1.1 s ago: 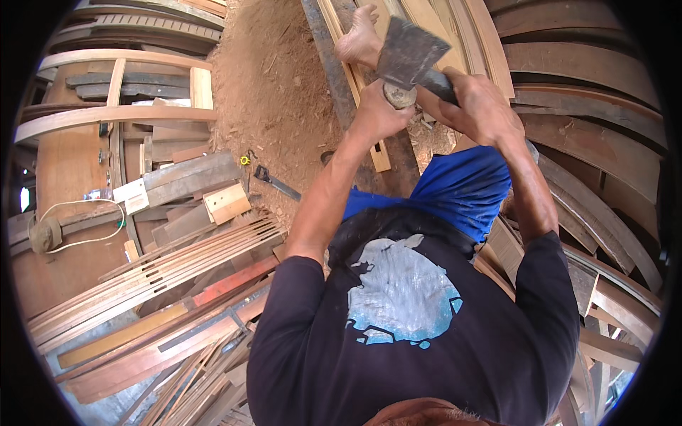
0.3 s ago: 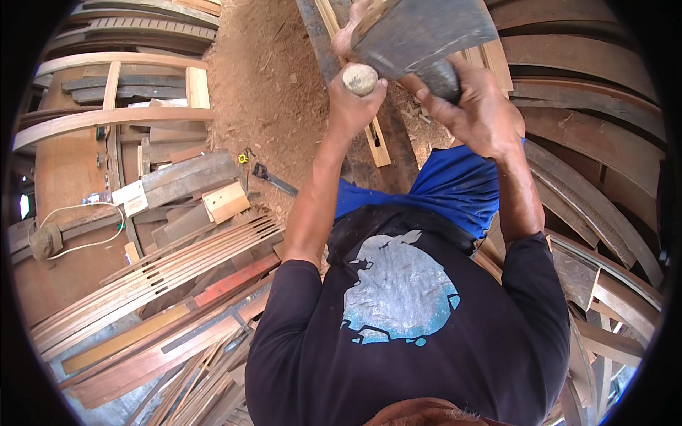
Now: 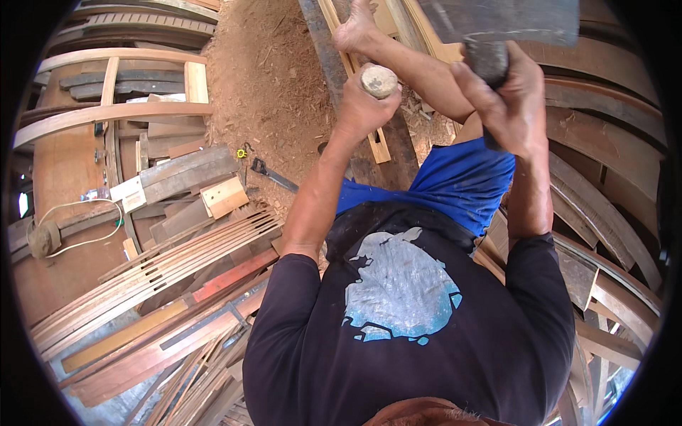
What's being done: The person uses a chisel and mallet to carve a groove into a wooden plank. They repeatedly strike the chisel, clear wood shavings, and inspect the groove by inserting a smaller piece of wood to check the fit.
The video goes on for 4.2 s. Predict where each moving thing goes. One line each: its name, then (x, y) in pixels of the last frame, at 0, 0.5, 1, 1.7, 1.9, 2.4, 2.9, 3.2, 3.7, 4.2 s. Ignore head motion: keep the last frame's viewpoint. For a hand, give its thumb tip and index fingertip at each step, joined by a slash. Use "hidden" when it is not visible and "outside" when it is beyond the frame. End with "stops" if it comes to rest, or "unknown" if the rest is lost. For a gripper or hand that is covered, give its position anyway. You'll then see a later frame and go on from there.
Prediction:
wooden-handled chisel: (378, 83) (376, 102) (358, 73) (374, 103) (370, 98) (369, 69) (375, 89) (369, 104) (369, 96) (362, 94)
steel hatchet with dark handle: (490, 37) (439, 35) (481, 41) (417, 48) (416, 38) (486, 36) (509, 44) (434, 40) (412, 41) (436, 42)
left hand: (400, 87)/(389, 77) (395, 106)/(385, 99) (388, 74)/(373, 71) (396, 100)/(383, 95) (392, 101)/(380, 92) (397, 72)/(384, 65) (395, 93)/(384, 85) (393, 102)/(381, 97) (391, 100)/(379, 95) (386, 95)/(373, 90)
right hand: (443, 73)/(448, 52) (424, 86)/(423, 63) (451, 78)/(455, 53) (425, 87)/(426, 61) (414, 85)/(418, 67) (456, 69)/(462, 50) (456, 75)/(466, 64) (433, 82)/(441, 62) (410, 84)/(409, 58) (427, 89)/(428, 58)

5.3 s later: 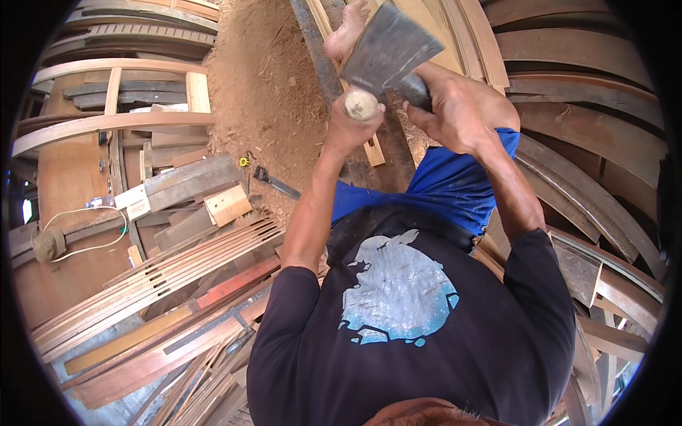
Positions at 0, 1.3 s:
steel hatchet with dark handle: (396, 62) (415, 40)
right hand: (411, 101)/(403, 75) (402, 90)/(399, 62)

